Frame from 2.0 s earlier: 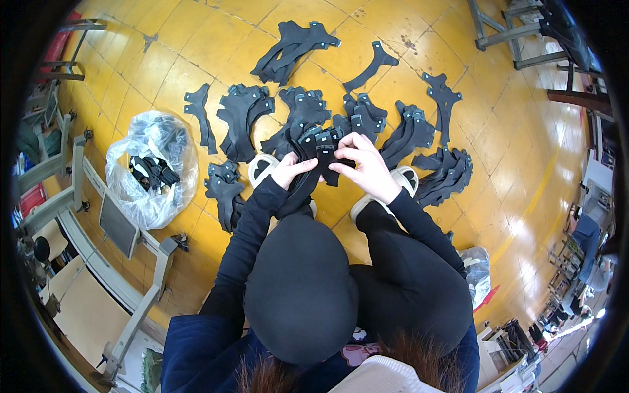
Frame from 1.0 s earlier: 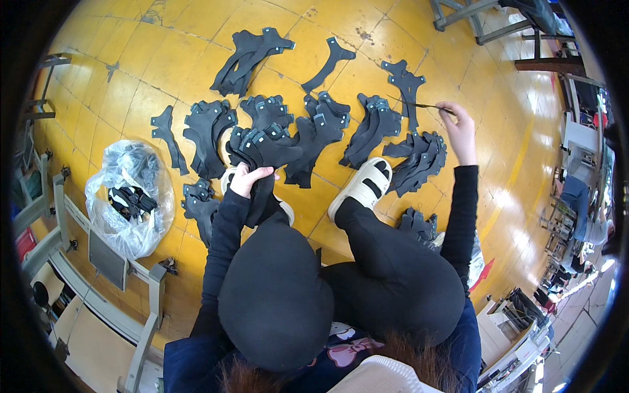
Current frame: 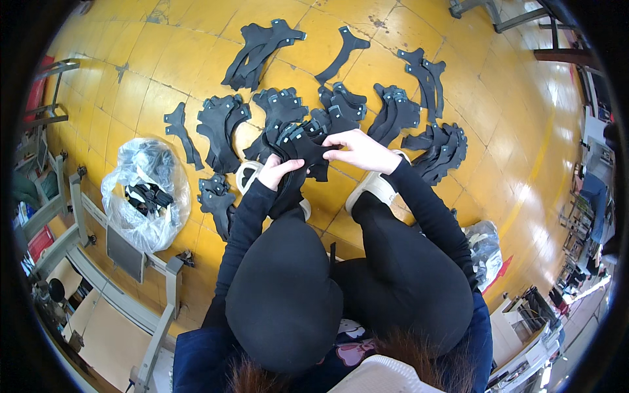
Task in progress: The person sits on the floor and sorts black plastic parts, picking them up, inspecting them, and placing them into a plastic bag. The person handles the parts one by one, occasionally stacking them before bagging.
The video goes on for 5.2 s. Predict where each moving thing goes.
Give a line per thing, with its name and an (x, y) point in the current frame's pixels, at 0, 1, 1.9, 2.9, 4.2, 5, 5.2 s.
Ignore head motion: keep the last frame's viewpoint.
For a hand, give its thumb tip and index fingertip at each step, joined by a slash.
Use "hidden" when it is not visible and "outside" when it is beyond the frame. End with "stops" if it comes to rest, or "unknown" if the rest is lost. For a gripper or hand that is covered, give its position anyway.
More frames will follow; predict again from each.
stack of black Y-shaped parts: (294, 157) (274, 139) (257, 119) (293, 150) (288, 157) (277, 150) (266, 140)
black Y-shaped part: hidden (307, 144) (253, 58) (256, 54) stops
black Y-shaped part: hidden hidden hidden hidden (297, 151) (294, 173) (291, 182)
left hand: (300, 162)/(305, 154) (290, 158)/(289, 136) (256, 116)/(270, 106) (300, 157)/(308, 151) (294, 157)/(305, 147) (278, 149)/(285, 142) (272, 147)/(276, 136)
right hand: (329, 156)/(329, 150) (372, 110)/(365, 104) (360, 123)/(353, 116) (323, 172)/(327, 169) (316, 145)/(315, 137) (313, 174)/(309, 170) (317, 176)/(313, 174)

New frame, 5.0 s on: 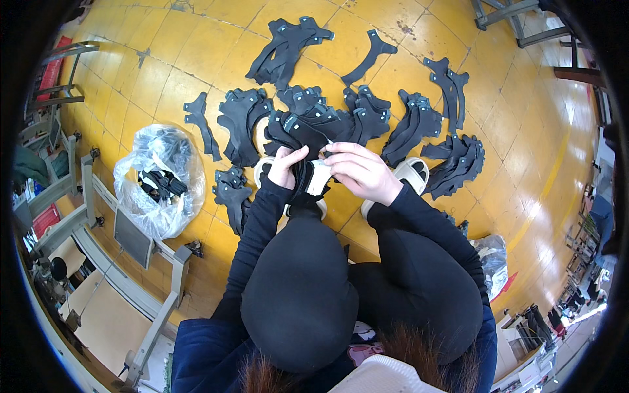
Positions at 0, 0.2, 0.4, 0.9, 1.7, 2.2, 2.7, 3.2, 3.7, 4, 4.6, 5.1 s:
stack of black Y-shaped parts: (301, 147) (291, 137) (280, 138) (295, 138) (248, 87) (316, 147) (316, 142) (324, 151) (345, 147) (337, 146) (336, 144) (334, 142)
black Y-shaped part: (316, 172) (313, 181) (338, 154) (349, 139) (349, 139) hidden hidden hidden hidden hidden hidden hidden
black Y-shaped part: hidden hidden (281, 131) (299, 131) (282, 51) stops
black Y-shaped part: hidden hidden hidden hidden hidden (329, 140) (347, 158) (479, 107) hidden hidden hidden hidden
black Y-shaped part: hidden hidden hidden hidden hidden hidden (321, 136) (328, 144) (360, 145) (349, 145) (348, 140) (345, 148)
left hand: (302, 146)/(308, 140) (296, 144)/(301, 133) (291, 148)/(290, 130) (309, 150)/(305, 128) (258, 81)/(261, 80) (322, 145)/(338, 138) (310, 140)/(322, 129) (314, 145)/(331, 144) (340, 141)/(355, 138) (334, 146)/(344, 128) (334, 150)/(343, 127) (328, 153)/(334, 134)
right hand: (336, 175)/(333, 171) (340, 178)/(338, 175) (362, 147)/(366, 141) (385, 123)/(388, 111) (380, 133)/(377, 128) (359, 141)/(358, 125) (375, 159)/(376, 153) (487, 124)/(489, 114) (389, 146)/(390, 136) (376, 144)/(381, 137) (378, 146)/(377, 141) (375, 151)/(374, 145)

